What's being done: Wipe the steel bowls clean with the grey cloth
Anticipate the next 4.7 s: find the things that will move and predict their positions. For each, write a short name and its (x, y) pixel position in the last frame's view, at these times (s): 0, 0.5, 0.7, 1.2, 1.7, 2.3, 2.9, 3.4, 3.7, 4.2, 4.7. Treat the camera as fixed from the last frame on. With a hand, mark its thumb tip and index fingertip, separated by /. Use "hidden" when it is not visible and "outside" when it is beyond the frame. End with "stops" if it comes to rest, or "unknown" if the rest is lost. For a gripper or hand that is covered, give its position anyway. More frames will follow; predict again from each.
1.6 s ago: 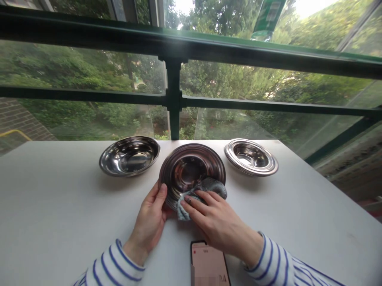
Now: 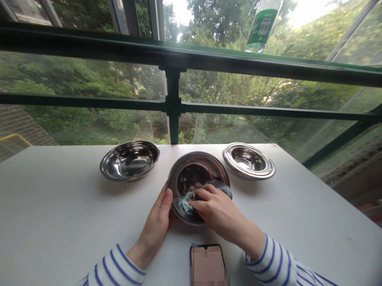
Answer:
round steel bowl: (199, 188) (196, 186) (198, 185) (196, 185) (196, 184) (197, 185) (195, 183) (195, 182) (192, 181) (195, 183) (194, 184)
grey cloth: (202, 197) (199, 193) (200, 192) (197, 189) (198, 191) (189, 185) (183, 189) (194, 200) (196, 201) (204, 203) (214, 201)
left hand: (173, 188)/(175, 178) (172, 187)/(173, 176) (173, 187)/(174, 177) (172, 188)/(174, 176) (171, 186)/(172, 174) (174, 187)/(176, 175) (170, 187)/(173, 176) (168, 187)/(172, 175) (165, 187)/(169, 174) (168, 195)/(169, 178) (167, 195)/(168, 179)
right hand: (194, 207)/(187, 206) (189, 201)/(186, 201) (187, 198)/(185, 198) (186, 197)/(184, 196) (186, 199)/(179, 193) (183, 191)/(181, 187) (176, 191)/(176, 192) (183, 207)/(183, 210) (187, 217)/(180, 204) (194, 220)/(185, 205) (200, 216)/(192, 203)

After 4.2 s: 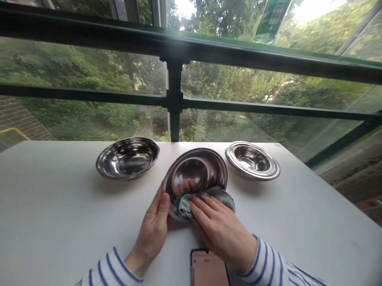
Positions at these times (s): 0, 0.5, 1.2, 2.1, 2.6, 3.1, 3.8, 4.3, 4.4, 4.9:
grey cloth: (204, 203) (215, 201) (195, 205) (196, 203) (195, 203) (192, 205) (207, 204) (201, 205) (200, 206) (198, 207)
left hand: (167, 194)/(168, 176) (166, 195)/(167, 177) (164, 187)/(170, 177) (166, 188)/(172, 178) (166, 187)/(172, 178) (167, 186)/(172, 177) (164, 182)/(170, 174) (173, 189)/(177, 173) stops
right hand: (194, 220)/(185, 204) (200, 216)/(191, 203) (187, 223)/(177, 206) (189, 224)/(177, 205) (186, 223)/(176, 205) (184, 223)/(176, 208) (190, 226)/(182, 210) (189, 221)/(179, 203) (188, 222)/(178, 204) (186, 228)/(177, 209)

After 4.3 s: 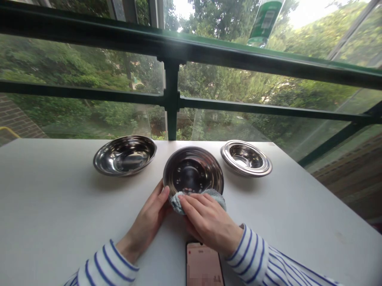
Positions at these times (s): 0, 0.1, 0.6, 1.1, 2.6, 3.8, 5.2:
round steel bowl: (193, 176) (194, 176) (193, 179) (192, 181) (192, 184) stops
grey cloth: (198, 201) (196, 203) (194, 204) (196, 202) (199, 203) (206, 203) (207, 201)
right hand: (186, 217)/(176, 200) (185, 218)/(175, 201) (183, 223)/(174, 205) (185, 219)/(177, 205) (189, 220)/(182, 213) (195, 221)/(184, 210) (193, 222)/(185, 213)

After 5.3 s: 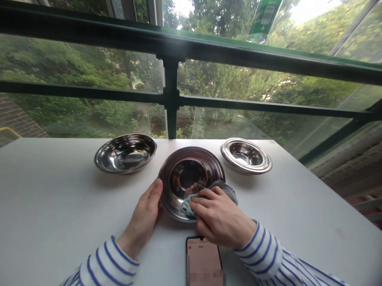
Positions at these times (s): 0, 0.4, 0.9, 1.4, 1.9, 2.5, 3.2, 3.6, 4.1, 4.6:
round steel bowl: (192, 184) (191, 183) (193, 183) (194, 178) (197, 177) (196, 179) stops
grey cloth: (209, 198) (206, 198) (197, 203) (199, 202) (199, 202) (200, 200) (204, 198) (201, 200) (207, 196) (207, 196)
left hand: (163, 180)/(172, 174) (164, 181)/(172, 174) (162, 181)/(171, 172) (173, 191)/(170, 170) (178, 195)/(173, 172) (176, 193)/(171, 172) stops
right hand: (195, 218)/(188, 210) (195, 221)/(186, 212) (188, 230)/(176, 206) (190, 224)/(177, 204) (189, 223)/(178, 200) (194, 216)/(182, 206) (198, 214)/(188, 209) (197, 215)/(186, 211) (200, 212)/(191, 210) (201, 212)/(192, 210)

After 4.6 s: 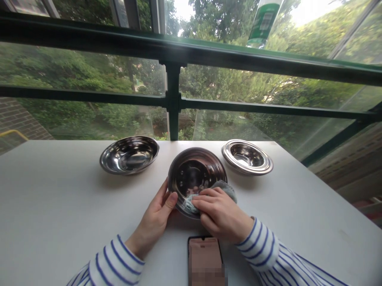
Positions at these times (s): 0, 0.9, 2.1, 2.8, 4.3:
grey cloth: (209, 197) (218, 194) (200, 197) (200, 195) (207, 202)
right hand: (202, 213)/(194, 211) (205, 212)/(200, 213) (194, 214)/(182, 205) (192, 210)/(180, 200) (193, 225)/(179, 211)

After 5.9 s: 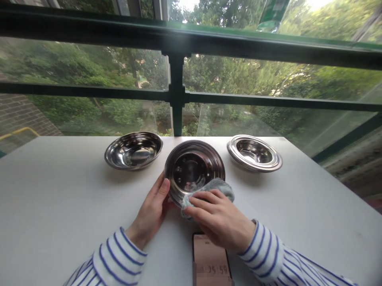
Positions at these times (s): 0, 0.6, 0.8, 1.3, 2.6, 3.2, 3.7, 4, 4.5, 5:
round steel bowl: (195, 174) (199, 180) (205, 182) (204, 181) (206, 186) (206, 182) (202, 178) (201, 178) (194, 174) (194, 175)
grey cloth: (207, 195) (209, 196) (208, 194) (217, 192) (221, 192) (219, 198) (215, 194) (224, 192) (218, 193) (216, 193)
left hand: (170, 179)/(173, 164) (174, 184)/(175, 167) (179, 187)/(181, 170) (178, 187)/(180, 170) (182, 187)/(184, 171) (181, 185)/(184, 169) (180, 184)/(180, 167) (178, 185)/(179, 168) (171, 182)/(172, 166) (167, 177)/(172, 165)
right hand: (196, 220)/(183, 212) (200, 210)/(188, 207) (192, 200)/(184, 197) (197, 199)/(194, 202) (199, 198)/(194, 199) (200, 202)/(198, 208) (199, 197)/(195, 200) (204, 200)/(201, 202) (202, 212)/(189, 204) (198, 213)/(187, 205)

